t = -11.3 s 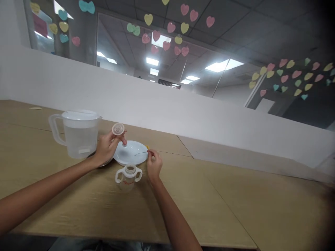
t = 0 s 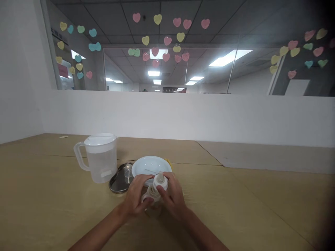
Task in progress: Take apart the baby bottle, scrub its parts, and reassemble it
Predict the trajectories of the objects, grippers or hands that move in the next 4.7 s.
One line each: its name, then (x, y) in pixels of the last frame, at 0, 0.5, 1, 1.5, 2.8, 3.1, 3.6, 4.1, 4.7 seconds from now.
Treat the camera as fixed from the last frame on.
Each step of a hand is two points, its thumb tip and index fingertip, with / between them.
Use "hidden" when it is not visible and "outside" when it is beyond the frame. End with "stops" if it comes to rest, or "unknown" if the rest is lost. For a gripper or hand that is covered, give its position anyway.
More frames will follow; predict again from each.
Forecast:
bottle nipple with white screw collar: (161, 181) (154, 186) stops
clear plastic bottle cap: (128, 172) (128, 172) (128, 172) (128, 172) (128, 172) (128, 172) (125, 166) (120, 159) (153, 182)
left hand: (152, 197)/(152, 176) (150, 200)/(151, 180) (152, 201)/(151, 179) (150, 200)/(148, 175) (152, 206)/(151, 175) (152, 210)/(152, 180) (127, 173)/(129, 164) (124, 166)/(119, 159) (149, 191)/(150, 177)
right hand: (160, 185)/(161, 176) (153, 191)/(156, 182) (162, 191)/(159, 187) (151, 216)/(146, 207) (154, 191)/(157, 180) (152, 190)/(157, 179) (151, 191)/(155, 181) (151, 191)/(155, 182) (151, 193)/(158, 175)

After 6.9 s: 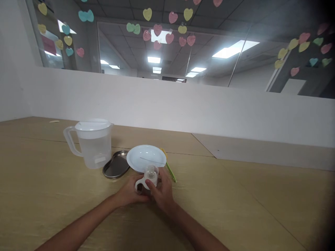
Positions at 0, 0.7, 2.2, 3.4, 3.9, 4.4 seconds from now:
clear plastic bottle cap: (152, 172) (155, 172) (154, 160) (155, 164) (143, 160) (143, 160)
right hand: (147, 179)/(151, 172) (150, 176)/(152, 172) (161, 163)/(159, 160) (160, 162)/(158, 159) (164, 161)/(161, 159) (147, 181)/(153, 172)

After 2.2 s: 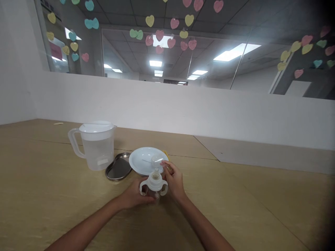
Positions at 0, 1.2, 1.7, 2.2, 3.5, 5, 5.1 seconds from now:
bottle nipple with white screw collar: (155, 177) (156, 177) (155, 177) (155, 177) (163, 168) (171, 160) (168, 162)
clear plastic bottle cap: (157, 162) (158, 166) (145, 162) stops
right hand: (163, 165)/(162, 162) (163, 164)/(161, 161) (167, 163)/(163, 162) (150, 183)/(156, 174) (159, 172)/(161, 161) (167, 163)/(172, 154) (163, 166)/(167, 156)

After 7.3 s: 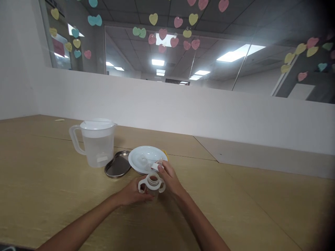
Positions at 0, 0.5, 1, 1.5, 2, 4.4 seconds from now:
bottle nipple with white screw collar: (157, 166) (153, 163) (152, 160) (155, 157) (157, 151) (157, 165)
right hand: (159, 165)/(156, 167) (149, 163)/(153, 167) (147, 164)/(152, 162) (153, 162)/(154, 155) (154, 155)/(157, 150) (160, 152)/(155, 151)

